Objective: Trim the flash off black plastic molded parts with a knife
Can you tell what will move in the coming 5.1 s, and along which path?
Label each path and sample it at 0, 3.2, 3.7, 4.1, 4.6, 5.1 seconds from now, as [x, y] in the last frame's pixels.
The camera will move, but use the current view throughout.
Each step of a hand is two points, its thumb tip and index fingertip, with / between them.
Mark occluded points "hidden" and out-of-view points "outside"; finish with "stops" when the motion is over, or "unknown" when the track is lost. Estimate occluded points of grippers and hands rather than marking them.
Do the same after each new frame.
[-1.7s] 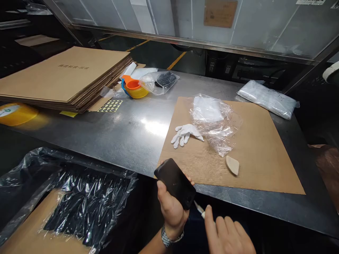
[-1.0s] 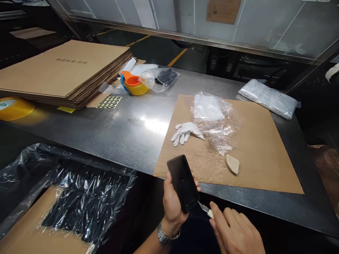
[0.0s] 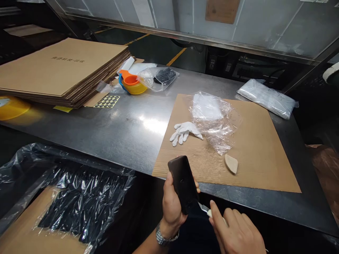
black plastic molded housing: [184, 184] hidden hidden [187, 183] [205, 194] [210, 200]
metal utility knife: [210, 213] [204, 229] [203, 230] [208, 223] [214, 216] [215, 212]
right hand: [214, 218]/[212, 203] [199, 228]/outside [197, 228]/outside unknown

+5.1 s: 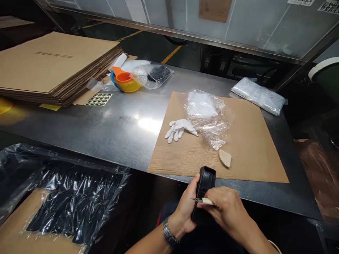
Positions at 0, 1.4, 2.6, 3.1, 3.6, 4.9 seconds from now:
black plastic molded housing: [204, 192] [198, 187] [199, 188] [196, 186] [204, 197] [194, 193]
metal utility knife: [208, 202] [219, 205] [215, 231] [238, 208] [240, 196] [208, 189]
left hand: [199, 175]/[208, 188] [193, 170]/[206, 181] [194, 172]/[206, 185] [192, 169]/[207, 180] [204, 184]/[212, 175] [199, 192]/[192, 175]
right hand: [198, 200]/[209, 210] [202, 203]/[201, 178] [204, 218]/[196, 218] [225, 197]/[219, 196] [225, 186]/[218, 183] [210, 195]/[205, 195]

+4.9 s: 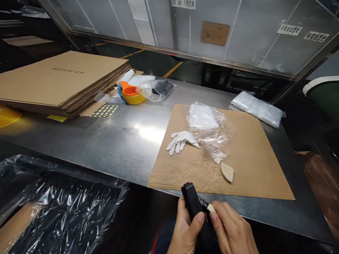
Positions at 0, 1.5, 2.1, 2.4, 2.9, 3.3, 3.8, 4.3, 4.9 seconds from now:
black plastic molded housing: [197, 213] [199, 214] [199, 213] [200, 215] [200, 214] [201, 215] [202, 216] [202, 216] [204, 218]
metal utility knife: [211, 208] [212, 210] [211, 209] [214, 204] [214, 208] [214, 206] [214, 207] [216, 201] [217, 206]
left hand: [203, 212]/[194, 191] [203, 213]/[194, 191] [204, 213]/[195, 192] [203, 214]/[198, 196] [204, 217]/[198, 197] [205, 219]/[200, 195] [206, 221]/[201, 196] [207, 222]/[202, 197] [207, 222]/[207, 200]
right hand: [213, 215]/[208, 214] [214, 216]/[209, 210] [214, 216]/[209, 211] [216, 211]/[211, 208] [218, 215]/[212, 209] [217, 213]/[212, 208] [218, 213]/[212, 208] [219, 207]/[213, 204] [221, 212]/[213, 207]

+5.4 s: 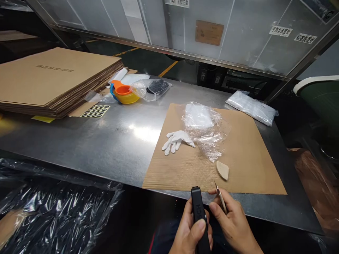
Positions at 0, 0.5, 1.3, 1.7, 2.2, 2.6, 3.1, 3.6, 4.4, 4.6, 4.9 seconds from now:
black plastic molded housing: [200, 217] [203, 222] [194, 205] [189, 196] [190, 196] [188, 197] [187, 199] [198, 197] [206, 205] stops
metal utility knife: [222, 200] [222, 191] [240, 172] stops
right hand: [210, 202]/[206, 194] [207, 192]/[205, 199] [234, 170]/[233, 166] [234, 172]/[236, 165] [197, 187]/[193, 181] [191, 190]/[187, 185] [192, 192]/[188, 188] [213, 197]/[201, 188] [212, 186]/[203, 194] stops

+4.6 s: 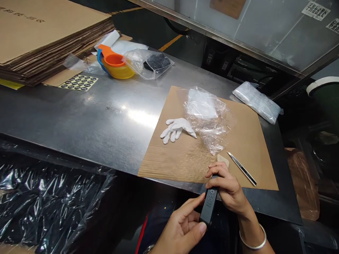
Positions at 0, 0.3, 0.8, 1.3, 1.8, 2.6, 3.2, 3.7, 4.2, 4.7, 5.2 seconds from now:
black plastic molded housing: [210, 202] [210, 201] [208, 198] [206, 200] [206, 203] [207, 205] [206, 207] [207, 206] [200, 184] [198, 163] [197, 163]
left hand: [206, 226]/[208, 195] [205, 224]/[207, 193] [198, 201]/[202, 194] [198, 201]/[199, 195] [198, 206]/[197, 200] [198, 202]/[198, 201] [196, 207]/[195, 207] [200, 203]/[196, 208] [195, 184]/[197, 174] [190, 164]/[193, 166] unknown
right hand: [215, 182]/[207, 191] [214, 182]/[207, 190] [209, 178]/[202, 186] [206, 181]/[200, 188] [206, 183]/[198, 191] [207, 184]/[199, 193] [206, 186]/[197, 195] [206, 185]/[198, 195] [207, 166]/[195, 167] [204, 122]/[206, 120] [215, 120]/[213, 125]

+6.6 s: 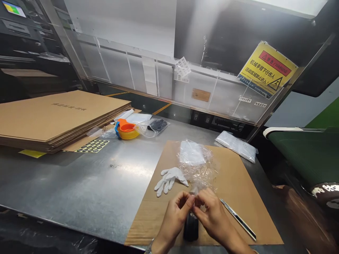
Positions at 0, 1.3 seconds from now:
black plastic molded housing: [191, 224] [187, 242]
small clear plastic bag: [195, 194] [176, 200]
left hand: [195, 196]/[193, 206] [169, 216]/[176, 211]
right hand: [192, 204]/[197, 210] [190, 236]/outside

